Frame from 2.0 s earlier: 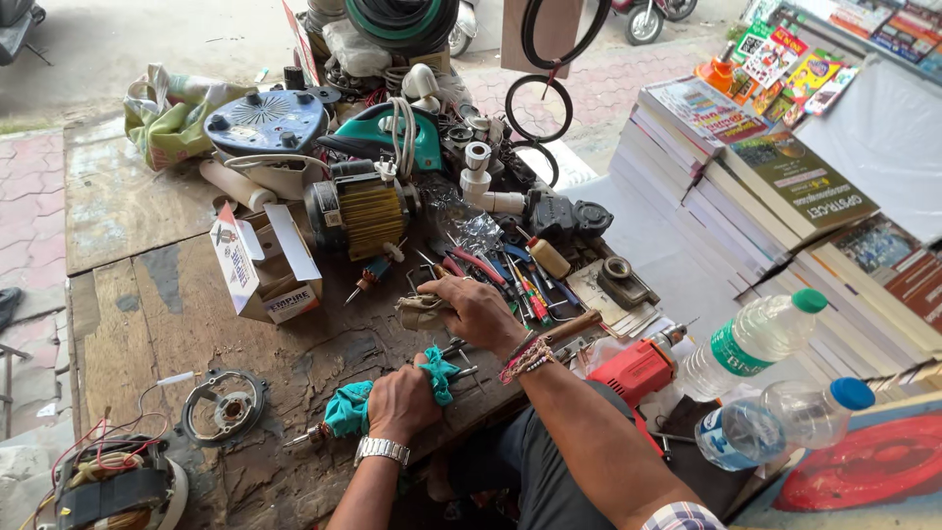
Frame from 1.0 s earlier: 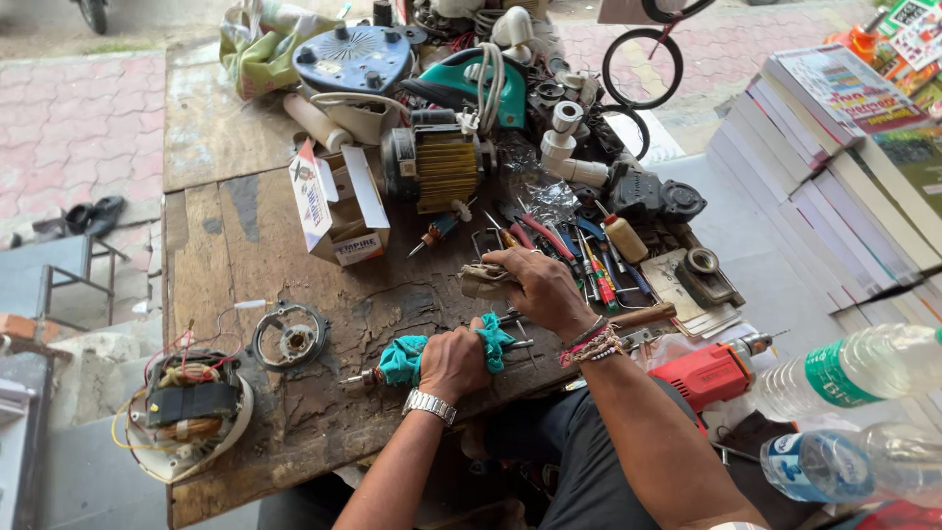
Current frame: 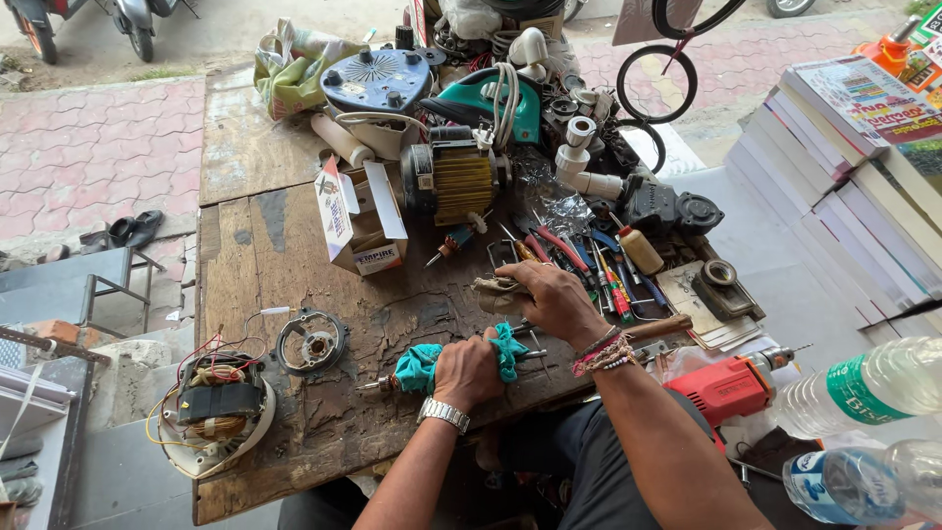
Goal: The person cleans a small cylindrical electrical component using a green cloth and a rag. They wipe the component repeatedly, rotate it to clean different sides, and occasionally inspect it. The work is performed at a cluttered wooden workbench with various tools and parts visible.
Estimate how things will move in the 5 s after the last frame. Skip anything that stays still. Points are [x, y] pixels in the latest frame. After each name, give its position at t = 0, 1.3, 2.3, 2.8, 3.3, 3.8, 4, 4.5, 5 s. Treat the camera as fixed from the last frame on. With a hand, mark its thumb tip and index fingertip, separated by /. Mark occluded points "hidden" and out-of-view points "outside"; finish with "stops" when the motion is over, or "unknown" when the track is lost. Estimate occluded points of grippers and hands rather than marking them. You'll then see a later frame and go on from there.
brown rag: [499, 293] [500, 292] [504, 286] [529, 257] [504, 287] [503, 289] [503, 289] [508, 287] [513, 279]
right hand: [510, 298]/[500, 269] [516, 293]/[501, 267] [525, 287]/[507, 262] [537, 265]/[537, 235] [522, 290]/[505, 261] [527, 288]/[504, 263] [525, 289]/[505, 264] [531, 286]/[508, 261] [530, 281]/[516, 255]

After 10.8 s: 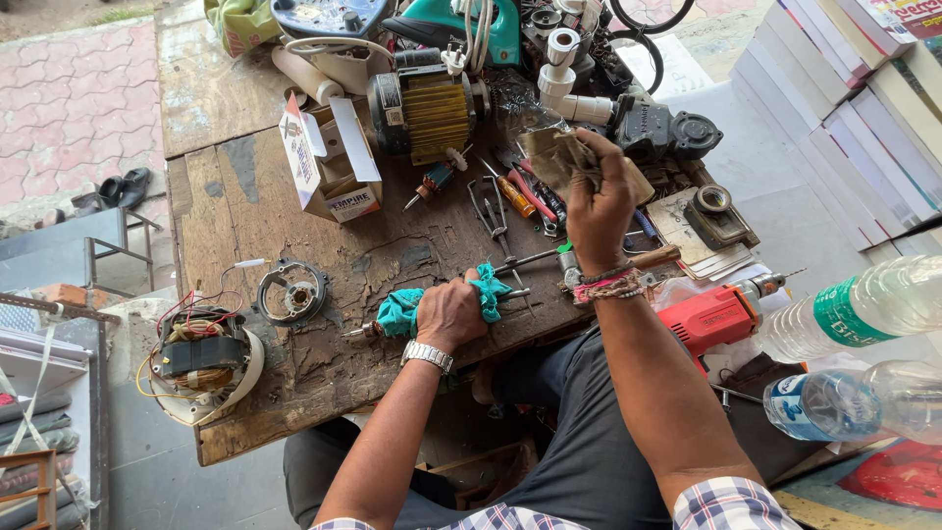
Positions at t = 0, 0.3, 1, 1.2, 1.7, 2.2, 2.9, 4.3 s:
motor armature wrapped in green cloth: [437, 308] [440, 307] [443, 309] [442, 308] [442, 308] [444, 307] [458, 310] [442, 311]
brown rag: [556, 155] [537, 172] [532, 180] [533, 180] [530, 183] [533, 184] [529, 192] [493, 210]
left hand: [477, 310]/[467, 287] [479, 308]/[471, 285] [481, 312]/[473, 289] [483, 309]/[473, 292] [480, 310]/[472, 292] [481, 307]/[475, 288] [494, 307]/[490, 290] [479, 311]/[473, 293]
right hand: [576, 156]/[579, 136] [560, 167]/[561, 147] [553, 179]/[549, 154] [553, 179]/[549, 155] [551, 181]/[546, 155] [554, 182]/[549, 156] [553, 191]/[539, 165] [510, 212]/[495, 182]

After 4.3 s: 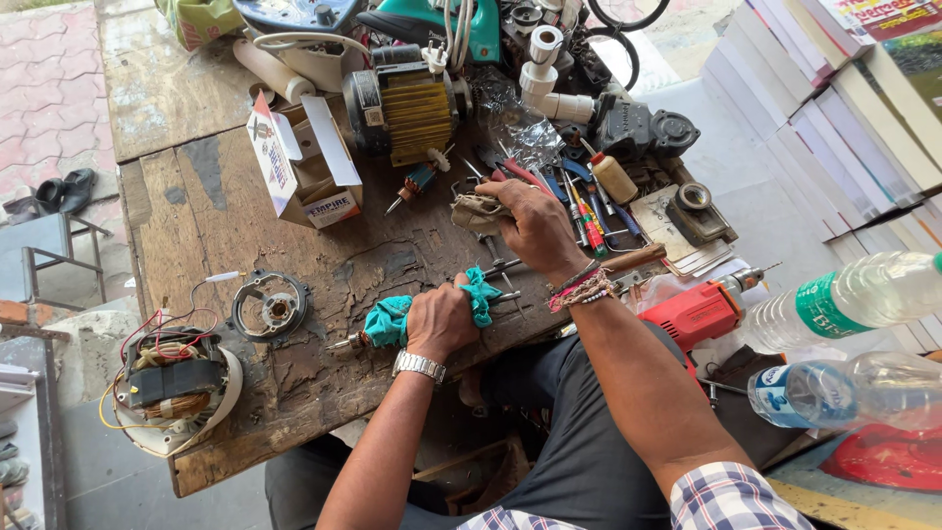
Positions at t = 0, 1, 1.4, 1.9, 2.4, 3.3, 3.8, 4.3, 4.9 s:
motor armature wrapped in green cloth: [427, 315] [425, 315] [426, 314] [427, 314] [420, 319] [419, 319] [418, 320] [418, 309] [397, 259]
brown rag: [478, 212] [480, 212] [481, 211] [483, 214] [473, 212] [471, 219] [469, 220] [476, 199] [485, 193]
left hand: [465, 314]/[458, 295] [464, 312]/[455, 293] [466, 312]/[457, 288] [465, 310]/[458, 289] [462, 310]/[453, 293] [464, 314]/[452, 294] [463, 313]/[452, 292] [466, 305]/[451, 279] [442, 238]/[417, 234]
right hand: [495, 213]/[481, 184] [494, 214]/[482, 184] [500, 212]/[485, 185] [499, 214]/[485, 186] [490, 219]/[478, 191] [476, 225]/[474, 194] [473, 229]/[472, 196] [485, 208]/[486, 183] [488, 191]/[485, 168]

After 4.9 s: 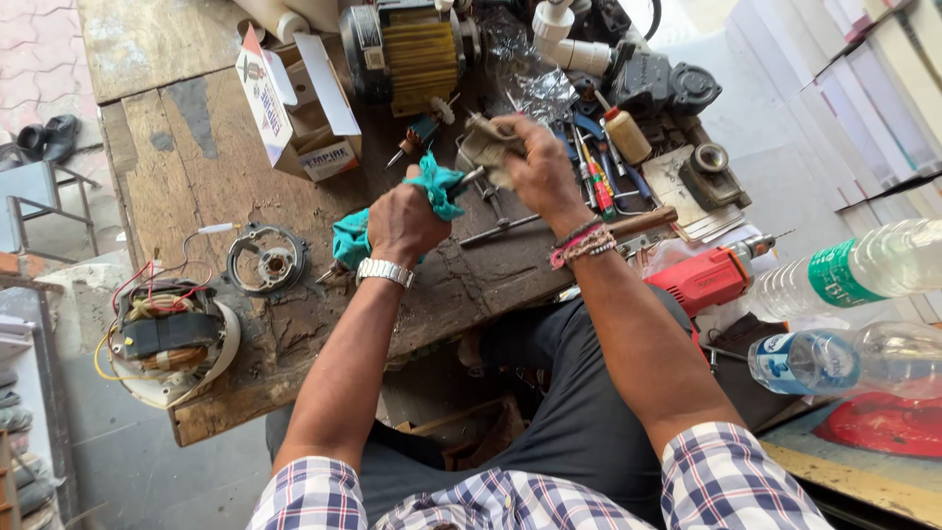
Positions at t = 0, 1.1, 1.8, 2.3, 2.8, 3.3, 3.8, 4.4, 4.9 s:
motor armature wrapped in green cloth: [397, 218] [398, 236] [405, 222] [402, 230] [403, 253] [413, 221] [398, 203] [390, 244] [400, 256]
brown rag: [490, 150] [471, 209] [476, 206] [465, 221] [460, 261] [467, 186] [498, 167] [448, 250] [464, 266]
left hand: [444, 197]/[418, 192] [446, 226]/[425, 205] [448, 230]/[444, 196] [437, 244]/[447, 209] [451, 276]/[449, 246] [461, 224]/[439, 203] [450, 201]/[420, 187] [409, 271]/[445, 242] [449, 270]/[445, 248]
right hand: [494, 148]/[491, 123] [453, 184]/[472, 205] [485, 192]/[447, 169] [466, 242]/[442, 187] [445, 250]/[453, 231] [462, 185]/[455, 184] [503, 170]/[500, 146] [450, 246]/[426, 227] [443, 246]/[459, 235]

